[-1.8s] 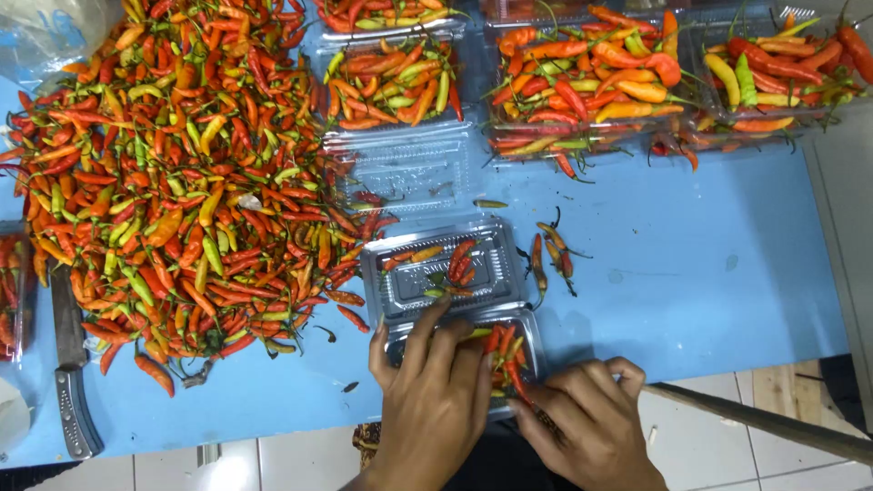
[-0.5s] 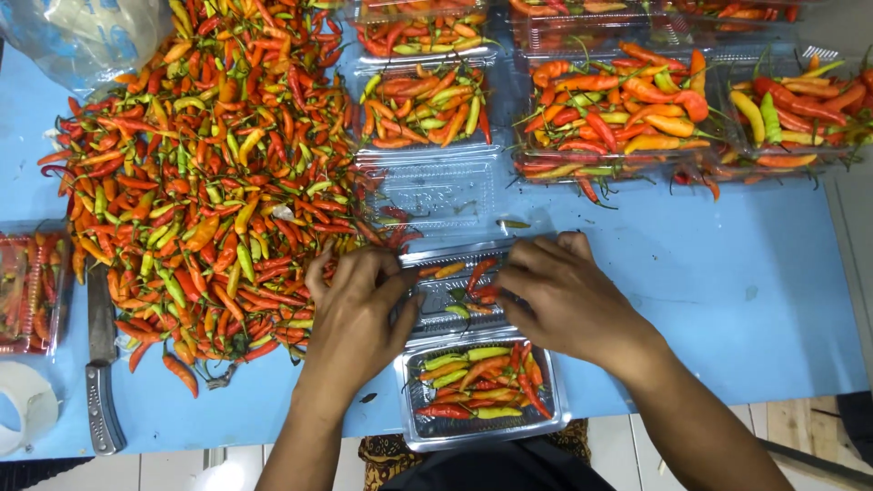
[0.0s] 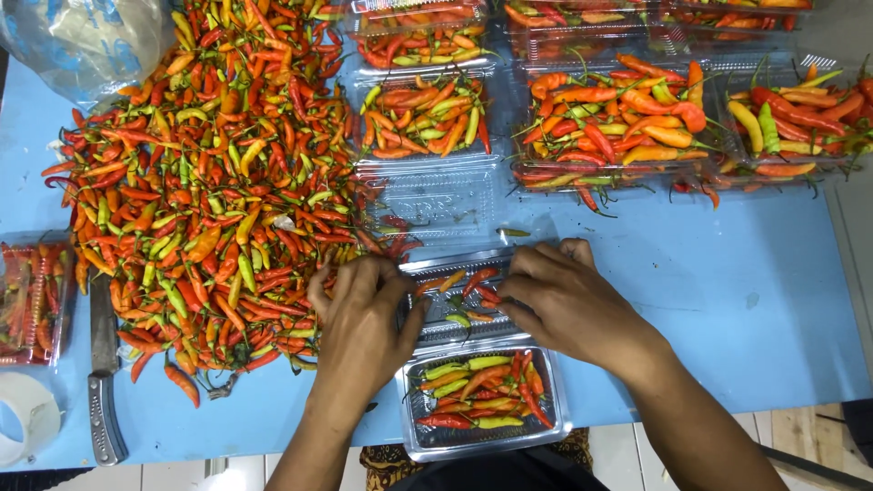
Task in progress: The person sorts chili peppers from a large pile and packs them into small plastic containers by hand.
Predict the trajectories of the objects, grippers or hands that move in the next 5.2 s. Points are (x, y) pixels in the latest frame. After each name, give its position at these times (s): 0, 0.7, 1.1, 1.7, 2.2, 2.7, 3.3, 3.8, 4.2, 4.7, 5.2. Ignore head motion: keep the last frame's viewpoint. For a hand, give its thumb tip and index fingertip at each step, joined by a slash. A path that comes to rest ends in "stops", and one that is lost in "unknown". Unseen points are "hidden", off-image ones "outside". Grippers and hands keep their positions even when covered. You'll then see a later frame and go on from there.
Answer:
orange-red chili: (427, 286) (440, 304) (435, 314) (424, 352) (430, 389) hidden hidden hidden hidden hidden hidden
small light green chili: (458, 319) (458, 319) (458, 319) (458, 319) (458, 319) (458, 319) (462, 315) (447, 321) (420, 352) (435, 405) (426, 415)
short red chili: (488, 295) (488, 309) (492, 308) (489, 326) hidden hidden hidden hidden hidden hidden hidden
left hand: (422, 307)/(413, 295) (433, 315)/(425, 312) (425, 319)/(420, 324) (416, 359)/(418, 357) (421, 397)/(426, 394) (430, 367)/(432, 362) (454, 322)/(458, 324) (441, 327)/(450, 318) (417, 368)/(407, 356) (425, 408)/(429, 409) (427, 409)/(434, 398)
right hand: (504, 306)/(509, 304) (502, 312)/(501, 311) (505, 306)/(504, 306) (502, 332)/(493, 329) (447, 417)/(452, 417) (502, 321)/(488, 324) (480, 320)/(483, 315) (486, 315)/(484, 311) (490, 332)/(493, 323) (458, 456)/(455, 446) (455, 457)/(447, 447)

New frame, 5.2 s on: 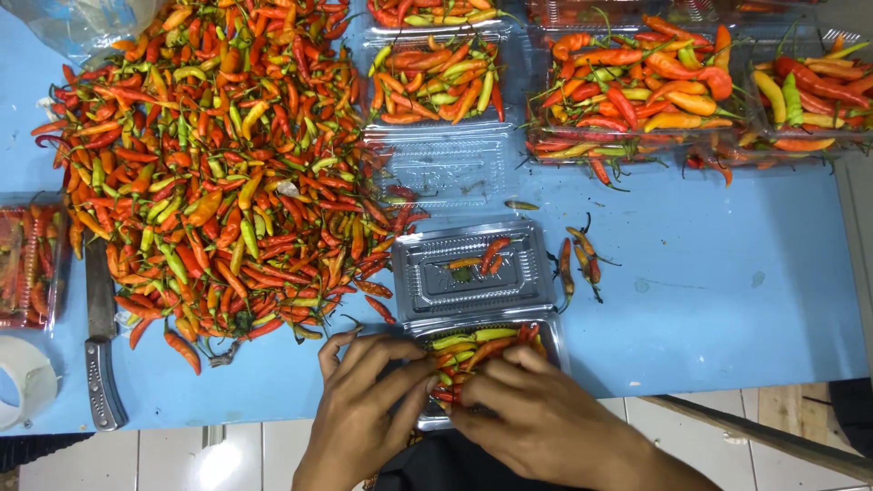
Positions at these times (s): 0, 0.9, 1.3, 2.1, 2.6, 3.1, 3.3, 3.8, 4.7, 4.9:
yellow-orange chili: (465, 263) (463, 264) (465, 264) (460, 272) (477, 290) (496, 302) (470, 314) (450, 349) hidden hidden
small orange-red chili: (495, 265) hidden hidden (529, 266) (505, 281) (567, 274) (586, 272) hidden hidden hidden
left hand: (433, 377)/(440, 367) (449, 278)/(462, 266) (449, 276)/(460, 265) (446, 283)/(453, 269) (476, 299)/(481, 290) (478, 313)/(476, 311) (449, 326)/(449, 323) (438, 366)/(431, 363) (442, 321)/(438, 308) (437, 311)/(432, 298)
right hand: (460, 424)/(453, 415) (505, 282)/(506, 283) (506, 279)/(506, 280) (518, 271)/(513, 260) (502, 300)/(488, 293) (531, 300)/(527, 288) (582, 287)/(574, 262) (571, 336)/(561, 316) (512, 294)/(503, 284) (512, 273)/(487, 265)

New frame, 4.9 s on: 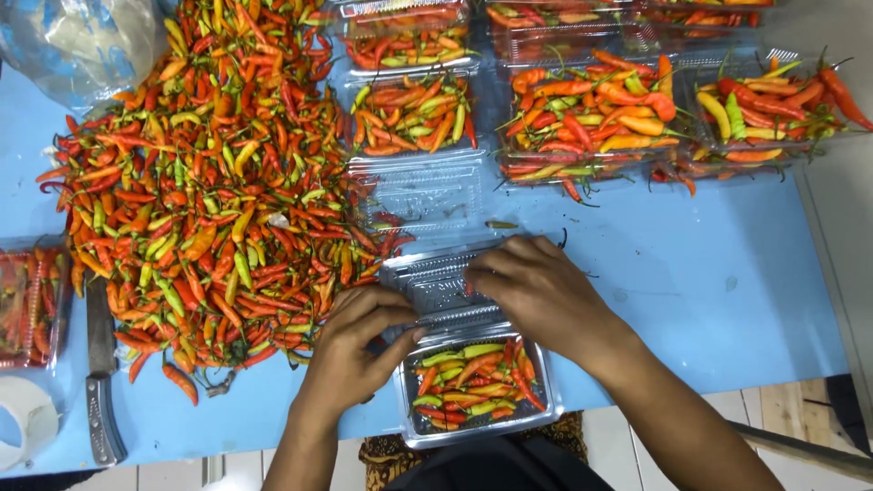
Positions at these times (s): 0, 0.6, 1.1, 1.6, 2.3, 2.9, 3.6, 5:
slender curved red chili: (469, 285) (477, 286) (475, 349) (481, 366) hidden hidden hidden hidden
left hand: (423, 332)/(417, 321) (415, 331)/(412, 324) (413, 331)/(410, 324) (412, 330)/(410, 324) (302, 288)/(294, 280) (198, 291)/(170, 279) (194, 301)/(156, 285) (108, 254)/(104, 236)
right hand: (494, 293)/(470, 286) (497, 299)/(481, 277) (482, 360)/(480, 344) (485, 400)/(483, 395) (460, 361)/(460, 344) (251, 277)/(237, 291) (236, 262)/(217, 277) (106, 238)/(83, 219)

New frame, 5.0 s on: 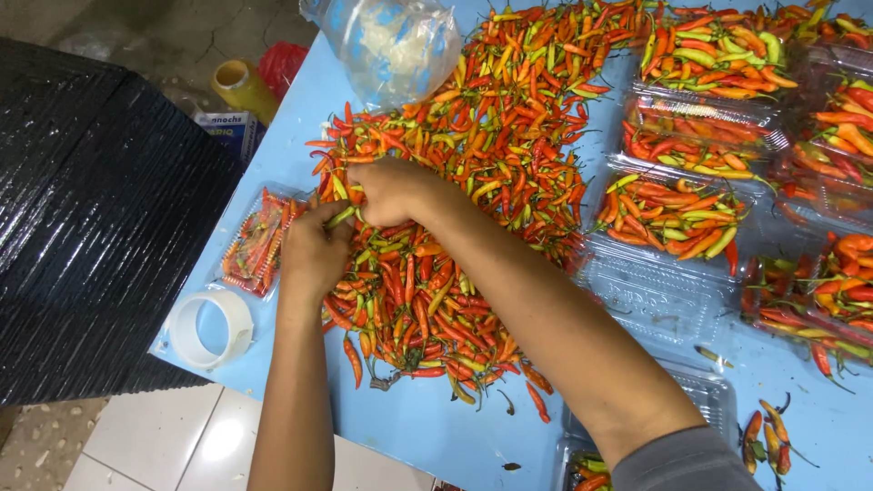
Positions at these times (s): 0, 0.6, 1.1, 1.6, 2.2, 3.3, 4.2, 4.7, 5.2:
handful of mixed chilies: (351, 207) (358, 215) (389, 209) (656, 354) (854, 453) (860, 448) stops
large red-orange chili: hidden hidden hidden hidden hidden (699, 407) (701, 448) (680, 489) (680, 487)
left hand: (349, 222)/(349, 206) (361, 238)/(354, 213) (376, 226)/(366, 201) (542, 323)/(533, 284) (658, 417)/(669, 393) (673, 402)/(677, 399) (683, 431)/(651, 424) (668, 404)/(671, 395) (649, 404)/(657, 395)
right hand: (366, 214)/(350, 190) (372, 245)/(349, 202) (391, 246)/(366, 202) (561, 341)/(536, 277) (689, 438)/(679, 397) (730, 430)/(727, 417) (740, 455)/(728, 454) outside (689, 428)/(686, 402)

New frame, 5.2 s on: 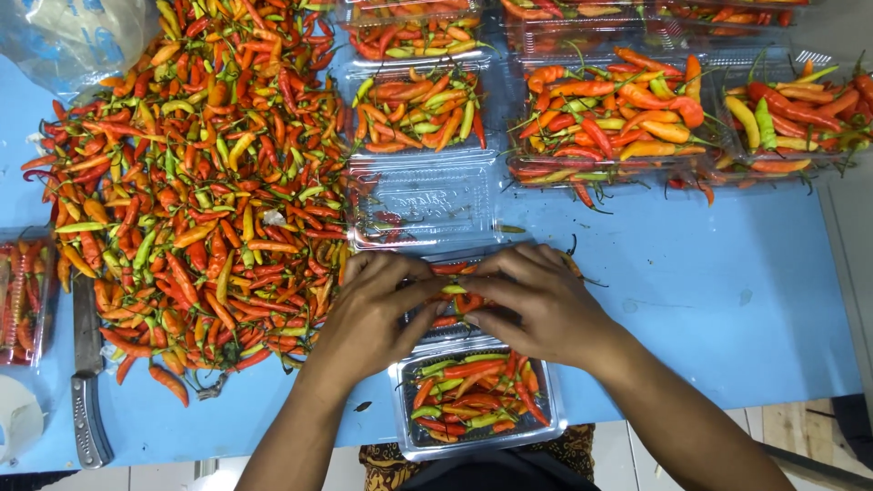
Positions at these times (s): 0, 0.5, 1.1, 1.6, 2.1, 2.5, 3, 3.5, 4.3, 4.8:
yellow-green chili: (454, 289) (451, 301) (463, 304) (464, 312) (468, 317) (474, 385) stops
left hand: (438, 305)/(444, 294) (445, 309)/(454, 303) (454, 310)/(452, 309) (446, 309)/(445, 313) (445, 312)/(439, 320) (428, 297)/(424, 290) (417, 304)/(425, 293) (433, 304)/(439, 301) (430, 289)/(436, 276) (424, 288)/(430, 275)
right hand: (471, 312)/(463, 290) (468, 300)/(467, 298) (481, 297)/(482, 308) (477, 315)/(479, 318) (478, 323)/(473, 315) (481, 384)/(502, 379) (483, 305)/(478, 283) (467, 319)/(462, 293) (476, 298)/(464, 299) (475, 308)/(459, 296)

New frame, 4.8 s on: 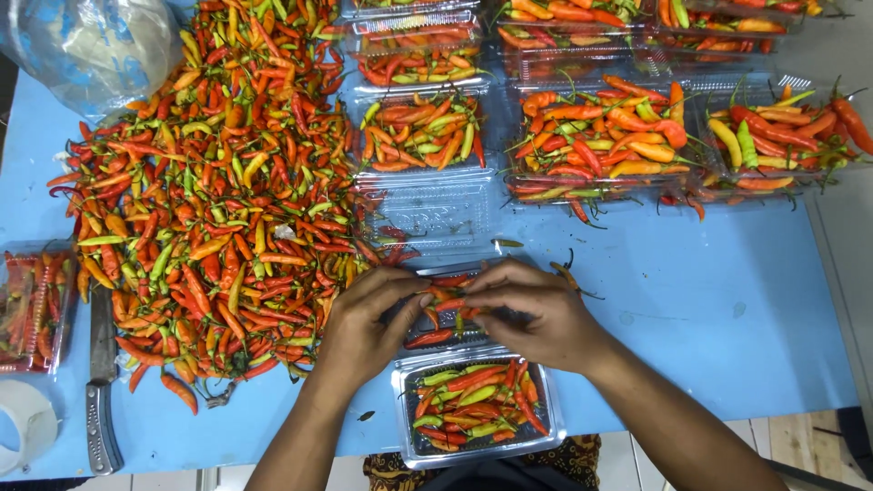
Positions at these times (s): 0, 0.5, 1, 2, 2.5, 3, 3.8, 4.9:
plump orange chili: (439, 293) (440, 291) (442, 286) (444, 347) (439, 377) stops
tapered red chili: (453, 304) (468, 301) (481, 296) (481, 387) (470, 383) (470, 385) hidden hidden
left hand: (429, 297)/(435, 285) (425, 296)/(435, 285) (424, 290)/(427, 288) (428, 359)/(423, 351) (426, 389)/(425, 374) (424, 312)/(432, 301) (437, 306)/(434, 296) (420, 294)/(422, 290)
right hand: (477, 317)/(462, 305) (489, 302)/(472, 292) (505, 286)/(494, 285) (497, 398)/(498, 374) (496, 380)/(493, 362) (470, 318)/(468, 302) (484, 314)/(483, 317) (502, 293)/(493, 286)

